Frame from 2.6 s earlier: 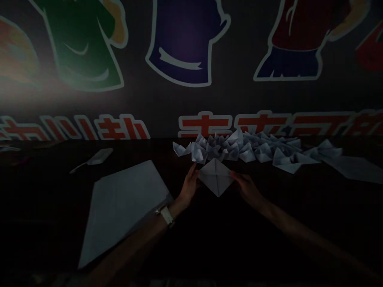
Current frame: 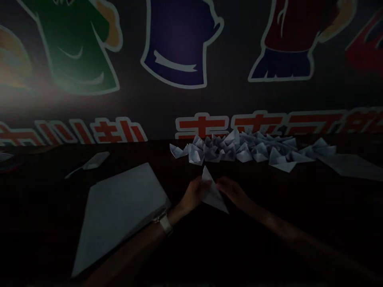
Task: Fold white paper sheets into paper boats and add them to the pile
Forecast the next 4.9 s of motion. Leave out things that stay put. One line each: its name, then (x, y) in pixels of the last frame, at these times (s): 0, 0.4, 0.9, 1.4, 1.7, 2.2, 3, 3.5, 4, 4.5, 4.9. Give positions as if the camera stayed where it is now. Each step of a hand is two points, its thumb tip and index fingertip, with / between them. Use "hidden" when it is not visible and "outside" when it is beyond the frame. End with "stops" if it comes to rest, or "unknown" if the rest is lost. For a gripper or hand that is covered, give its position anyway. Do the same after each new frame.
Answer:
white folded paper boat: (213, 193) (216, 198) (223, 214) (223, 216) (217, 203) (213, 196) (208, 183) (203, 180) (216, 199) (217, 192) (218, 200)
left hand: (211, 183)/(212, 184) (213, 186)/(216, 186) (220, 192)/(223, 199) (221, 194)/(224, 199) (212, 185)/(215, 193) (207, 180)/(209, 187) (205, 176)/(204, 187) (198, 172)/(198, 184) (210, 182)/(209, 195) (220, 193)/(218, 176) (224, 199)/(224, 181)
right hand: (217, 185)/(218, 190) (217, 191)/(218, 196) (220, 184)/(220, 188) (224, 181)/(222, 185) (218, 188)/(220, 197) (214, 194)/(220, 206) (216, 190)/(225, 210) (216, 188)/(223, 205) (217, 189)/(219, 198) (216, 197)/(219, 198) (216, 210)/(214, 196)

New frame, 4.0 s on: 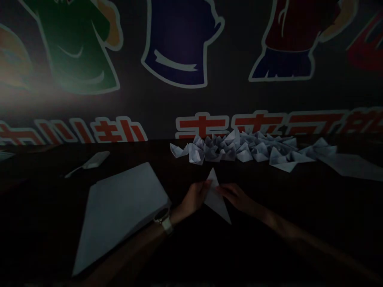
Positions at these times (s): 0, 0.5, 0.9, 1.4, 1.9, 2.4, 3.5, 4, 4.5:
white folded paper boat: (216, 199) (217, 191) (218, 199) (217, 190) (216, 184) (218, 183) (216, 182) (217, 176) (218, 184)
left hand: (211, 181)/(209, 194) (221, 192)/(219, 176) (224, 198)/(224, 180) (214, 193)/(215, 175) (210, 187)/(214, 176) (213, 187)/(215, 178) (208, 178)/(210, 185) (211, 183)/(209, 169) (213, 184)/(216, 184)
right hand: (217, 189)/(220, 198) (217, 197)/(220, 198) (216, 209)/(214, 195) (222, 183)/(217, 179) (226, 179)/(219, 175) (225, 182)/(219, 177) (226, 177)/(221, 181) (228, 170)/(232, 186) (225, 181)/(218, 180)

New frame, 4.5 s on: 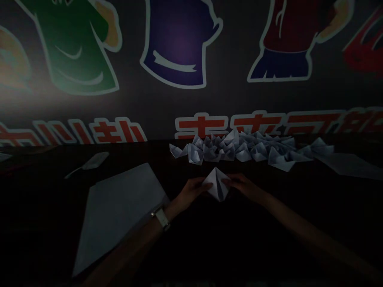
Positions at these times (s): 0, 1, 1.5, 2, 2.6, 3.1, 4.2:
white folded paper boat: (217, 184) (216, 189) (216, 186) (216, 183) (218, 197) (219, 195) (217, 182)
left hand: (212, 184)/(215, 184) (214, 188)/(214, 188) (211, 183)/(212, 187) (216, 192)/(214, 175) (213, 193)/(215, 182) (206, 191)/(210, 186) (197, 183)/(203, 179)
right hand: (224, 181)/(218, 180) (221, 188)/(217, 188) (220, 182)/(218, 188) (223, 182)/(223, 189) (217, 189)/(215, 186) (234, 192)/(225, 187) (238, 183)/(224, 177)

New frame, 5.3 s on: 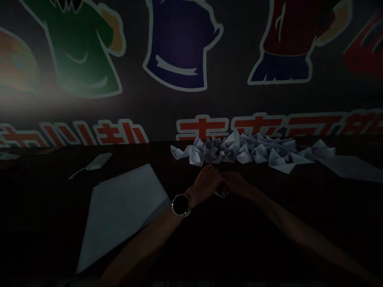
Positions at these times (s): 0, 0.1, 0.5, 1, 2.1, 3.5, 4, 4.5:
white folded paper boat: (221, 190) (221, 189) (220, 187) (222, 189) (222, 192) (222, 186) (212, 193) (215, 181)
left hand: (217, 181)/(218, 181) (219, 182)/(217, 183) (214, 179)/(213, 182) (215, 179)/(216, 183) (219, 182)/(217, 186) (215, 181)/(215, 185) (214, 182)/(220, 187) (213, 185)/(208, 170)
right hand: (223, 184)/(220, 182) (223, 183)/(220, 183) (227, 183)/(225, 182) (227, 180)/(225, 181) (225, 182)/(223, 182) (223, 200)/(218, 191) (231, 197)/(222, 194) (227, 203)/(218, 196)

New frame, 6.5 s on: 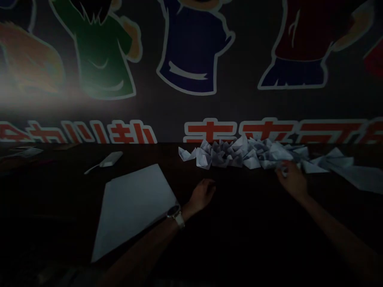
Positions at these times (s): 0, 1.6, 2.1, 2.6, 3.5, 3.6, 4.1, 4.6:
white paper sheet: (134, 205) (140, 201) (238, 203) (237, 191) (239, 202) (240, 202) (242, 201) (244, 198)
left hand: (214, 190)/(215, 183) (135, 210)/(135, 210) (230, 184)/(226, 192) (222, 182)/(220, 186) (217, 173)/(219, 176) (219, 173)/(220, 174) (222, 172)/(223, 169) (222, 172)/(224, 170)
right hand: (276, 167)/(279, 161) (255, 178)/(259, 184) (246, 172)/(228, 180) (250, 171)/(237, 178) (239, 187)/(235, 183) (240, 186)/(236, 183) (247, 181)/(243, 179) (249, 183)/(246, 179)

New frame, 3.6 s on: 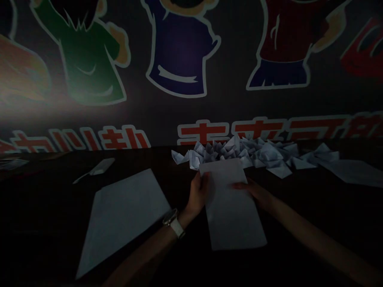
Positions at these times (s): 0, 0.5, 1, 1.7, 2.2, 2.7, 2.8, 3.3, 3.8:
white paper sheet: (231, 203) (232, 201) (233, 199) (233, 198) (234, 198) (222, 190) (220, 189) (215, 238) (215, 240)
left hand: (210, 174)/(212, 175) (212, 173)/(213, 170) (211, 174)/(213, 172) (211, 173)/(213, 170) (210, 173)/(212, 170) (197, 163)/(199, 161) (197, 164)/(200, 164) (220, 198)/(220, 200) (219, 197)/(214, 199)
right hand: (231, 186)/(228, 183) (236, 180)/(234, 179) (238, 182)/(236, 179) (238, 182)/(236, 177) (237, 181)/(235, 177) (237, 174)/(235, 175) (234, 176)/(233, 177) (219, 207)/(220, 211) (218, 208)/(220, 213)

